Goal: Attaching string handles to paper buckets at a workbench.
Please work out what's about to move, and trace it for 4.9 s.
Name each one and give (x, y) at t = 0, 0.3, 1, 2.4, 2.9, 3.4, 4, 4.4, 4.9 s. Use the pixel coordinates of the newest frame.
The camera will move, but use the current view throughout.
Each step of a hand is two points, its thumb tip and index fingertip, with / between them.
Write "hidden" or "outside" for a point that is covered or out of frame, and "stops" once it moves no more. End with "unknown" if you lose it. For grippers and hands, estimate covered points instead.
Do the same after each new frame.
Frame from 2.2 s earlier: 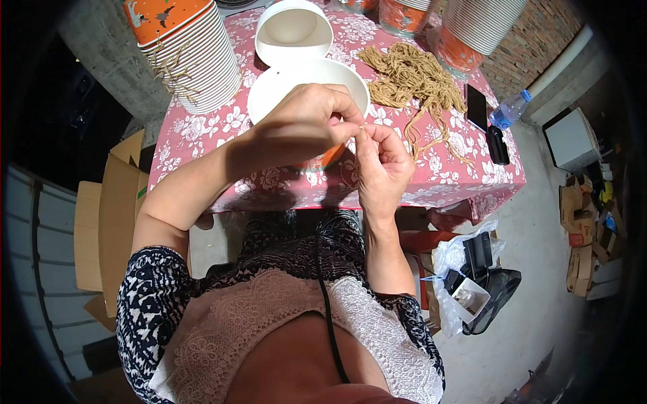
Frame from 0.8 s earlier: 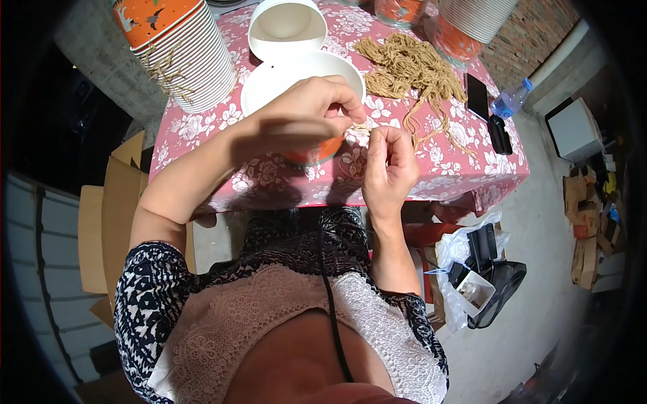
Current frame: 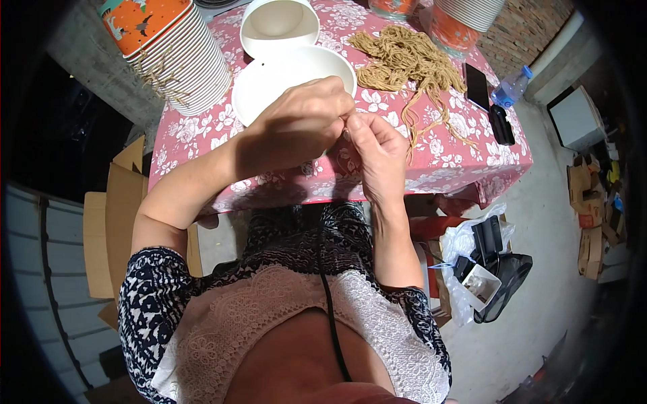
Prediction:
orange paper bucket with white interior: (294, 96) (294, 96) (294, 96) (298, 98) (288, 109) (318, 103) (308, 99) (311, 97) (314, 101)
tan twine handle: (346, 118) (342, 120) (360, 133) (360, 129) (349, 68) (289, 42) (273, 38) (276, 34) (273, 42)
thin wire threading tool: hidden hidden (374, 137) (396, 147) hidden hidden hidden (312, 13) (325, 4)
left hand: (332, 120)/(341, 118) (339, 126)/(351, 115) (350, 130)/(346, 123) (277, 62)/(285, 41) (230, 106)/(224, 121) (289, 161)/(283, 125) (274, 54)/(277, 45) (283, 43)/(286, 43) (281, 55)/(285, 54)
right hand: (353, 119)/(343, 123) (351, 122)/(347, 127) (385, 129)/(367, 128) (403, 150)/(395, 160) (392, 50)/(376, 60) (320, 12)/(315, 24) (310, 5)/(311, 19) (314, 1)/(315, 12) outside

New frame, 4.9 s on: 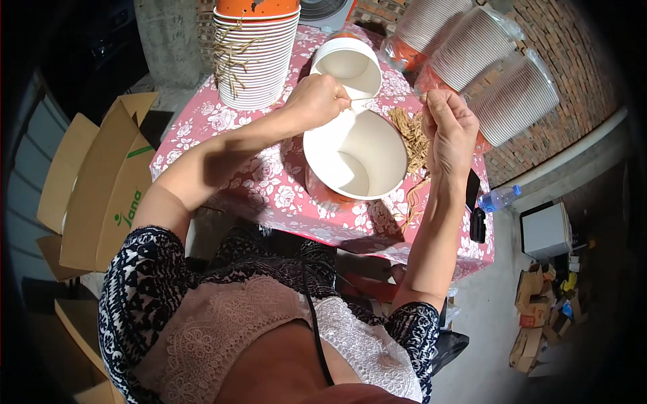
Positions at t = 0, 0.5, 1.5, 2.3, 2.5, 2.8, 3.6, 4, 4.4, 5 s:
orange paper bucket with white interior: (354, 157) (337, 127) (345, 135) (345, 135) (341, 135) (341, 140) (346, 143) stops
tan twine handle: (362, 99) (343, 83) (370, 133) (370, 133) (370, 133) (370, 133) (370, 133) (379, 143) (374, 142) (368, 140)
thin wire threading tool: (416, 95) (443, 125) (370, 195) (370, 186) (369, 184) (369, 180) (360, 174) (357, 170) (356, 181) (372, 198)
left hand: (346, 104)/(347, 104) (313, 81)/(312, 81) (361, 197)/(356, 203) (350, 162)/(354, 150) (333, 163)/(338, 153) (325, 164)/(336, 160) (331, 147)/(335, 141) (358, 165)/(358, 159) (351, 154)/(340, 154) (362, 202)/(356, 189)
right hand: (431, 90)/(423, 94) (459, 128)/(446, 140) (417, 186)/(419, 171) (420, 170)/(417, 167) (446, 163)/(444, 160) (377, 182)/(382, 180) (364, 182)/(366, 181) (359, 178)/(362, 176) (362, 186)/(366, 183) (398, 189)/(387, 182)

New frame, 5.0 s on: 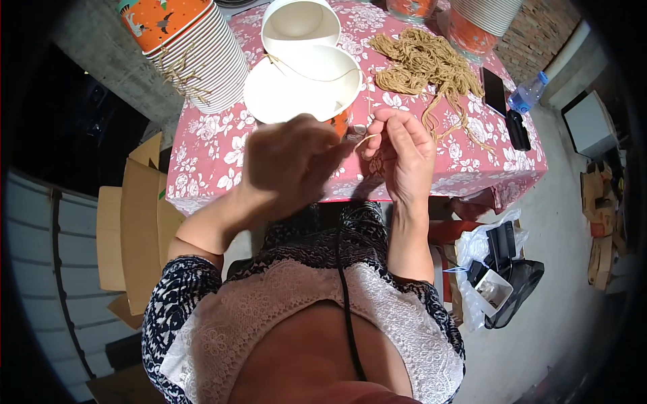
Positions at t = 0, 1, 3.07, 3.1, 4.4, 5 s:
tan twine handle: (319, 80) (319, 80) (345, 90) (344, 90) (360, 87) (352, 103)
thin wire threading tool: (368, 138) (352, 134) hidden hidden hidden hidden
left hand: (345, 149)/(332, 137) (299, 132)/(302, 131) (333, 79)/(333, 92) (335, 79)/(335, 92) (362, 80)/(357, 86) (362, 83)/(358, 87)
right hand: (393, 118)/(377, 114) (360, 134)/(365, 141) (374, 103)/(376, 93) (376, 101)/(378, 91) (372, 88)/(372, 86) (368, 110)/(361, 112)

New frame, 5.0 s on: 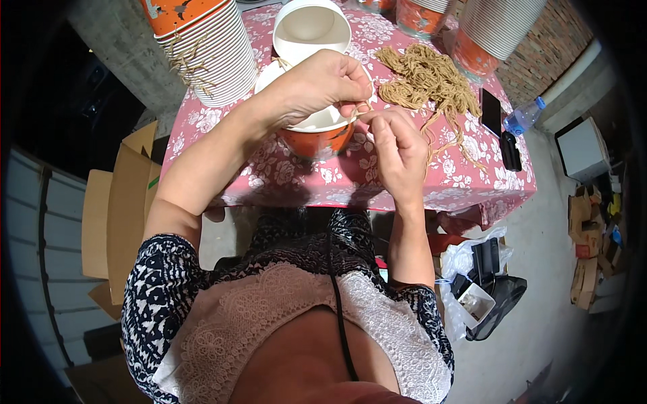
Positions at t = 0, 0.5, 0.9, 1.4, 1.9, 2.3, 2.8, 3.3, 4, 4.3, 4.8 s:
tan twine handle: (360, 112) (361, 108) (369, 101) (368, 110) (372, 108) (375, 110) (363, 113) stops
left hand: (371, 93)/(366, 97) (372, 96)/(367, 98) (366, 87)/(372, 87) (367, 122)/(356, 110) (363, 129)/(358, 107) (361, 125)/(362, 112) (347, 111)/(344, 112) (351, 109)/(344, 112) (355, 110)/(352, 113) (353, 110)/(353, 113) (356, 114)/(350, 118)
right hand: (374, 120)/(367, 121) (367, 108)/(370, 115) (371, 101)/(374, 111) (379, 98)/(373, 109) (382, 103)/(379, 114) (382, 103)/(380, 112) (377, 109)/(370, 115) (379, 108)/(369, 111) (373, 108)/(365, 113) (371, 108)/(364, 114) (368, 113)/(361, 115)

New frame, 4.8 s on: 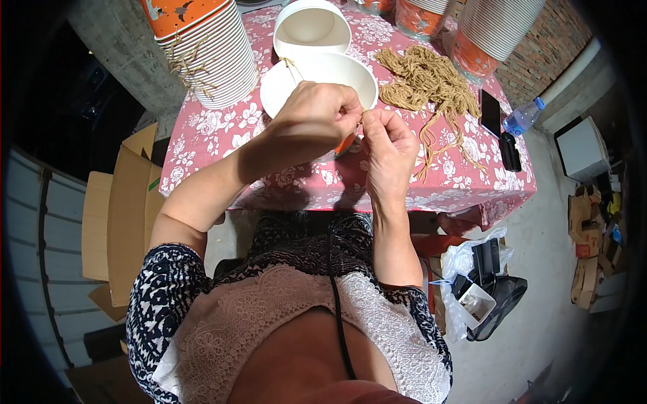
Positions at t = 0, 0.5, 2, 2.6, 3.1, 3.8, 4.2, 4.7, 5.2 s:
tan twine handle: (361, 119) (360, 117) (369, 119) (373, 120) (371, 122) (350, 119) (357, 96) (360, 93) (349, 85)
left hand: (356, 115)/(350, 120) (357, 113)/(353, 121) (358, 118)/(353, 123) (364, 122)/(360, 117) (347, 122)/(346, 123) (343, 112)/(338, 109) (362, 71)/(340, 78) (364, 59)/(340, 66) (337, 31)/(326, 45)
right hand: (368, 115)/(361, 117) (367, 119)/(368, 118) (374, 127)/(378, 126) (378, 130)/(383, 129) (384, 125)/(391, 126) (412, 120)/(393, 122) (383, 108)/(378, 101) (363, 123)/(366, 123) (361, 136)/(367, 125)

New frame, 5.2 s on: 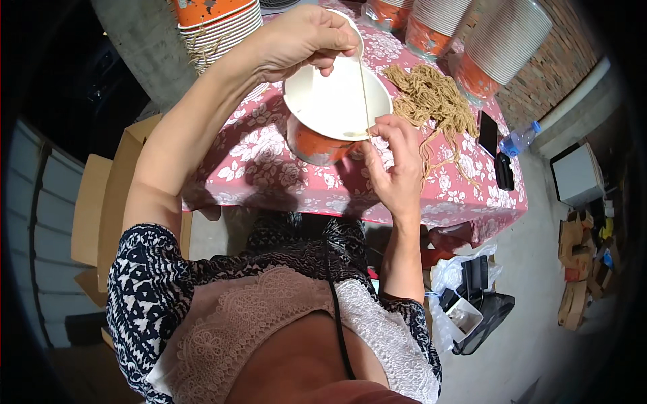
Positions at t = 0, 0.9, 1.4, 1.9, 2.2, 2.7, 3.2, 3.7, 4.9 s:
orange paper bucket with white interior: (335, 109) (319, 91) (274, 114) (143, 79) outside outside outside outside outside
tan twine handle: (364, 94) (333, 142) (288, 162) (151, 115) (168, 67) outside (216, 19) hidden hidden
orange paper bucket with white interior: (349, 34) (349, 34) (349, 34) (349, 34) (349, 34) (349, 34) (349, 34) (349, 34) (327, 54)
left hand: (360, 43)/(348, 55) (251, 138)/(246, 143) (228, 148)/(222, 150) (104, 107)/(104, 114) (113, 10)/(111, 15) (169, 2)/outside outside outside (307, 33)/(308, 26)
right hand: (368, 144)/(376, 134) (336, 152)/(337, 142) (301, 170)/(296, 161) (372, 155)/(367, 143) (378, 157)/(373, 152) (375, 162)/(370, 158) (375, 162)/(370, 159) (367, 161)/(364, 158) (362, 162)/(362, 160)

